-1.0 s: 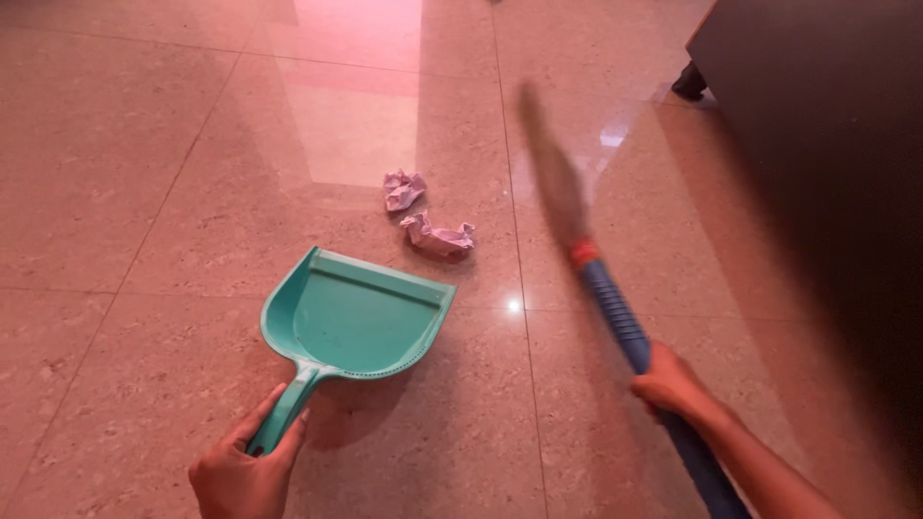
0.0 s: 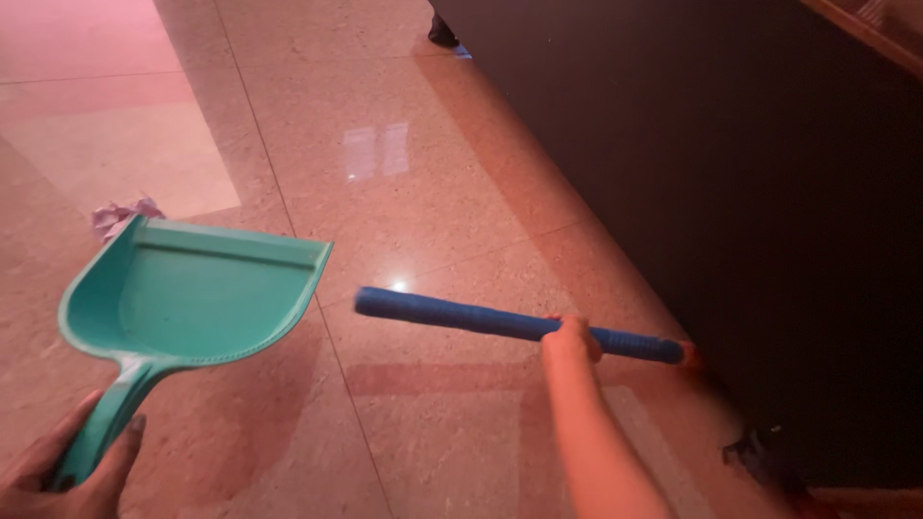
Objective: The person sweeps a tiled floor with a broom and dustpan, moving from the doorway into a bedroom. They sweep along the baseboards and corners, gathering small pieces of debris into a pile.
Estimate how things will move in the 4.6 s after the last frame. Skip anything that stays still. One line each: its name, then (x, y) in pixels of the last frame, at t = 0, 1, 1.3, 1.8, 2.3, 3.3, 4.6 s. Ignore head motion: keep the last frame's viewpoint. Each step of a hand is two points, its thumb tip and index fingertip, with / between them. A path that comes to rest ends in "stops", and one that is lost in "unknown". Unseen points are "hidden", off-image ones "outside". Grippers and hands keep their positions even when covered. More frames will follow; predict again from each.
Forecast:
teal plastic dustpan: (190, 303) (162, 261) (119, 275) outside outside outside outside
grass broom with blue handle: (635, 346) (486, 219) (394, 232) (415, 237) (304, 304) (373, 354) (273, 392)
round crumpled paper ball: (121, 218) (121, 218) (121, 218) (121, 218) (76, 240) outside outside
elongated crumpled paper: (145, 278) (145, 278) (145, 278) (145, 278) (77, 304) outside outside
left hand: (131, 436)/(102, 416) (93, 372)/(57, 343) outside outside outside outside outside
right hand: (570, 322)/(571, 326) (486, 271)/(489, 268) (427, 289)/(429, 286) (450, 302)/(455, 293) (377, 371)/(370, 347) (449, 347)/(433, 333) (366, 377)/(352, 364)

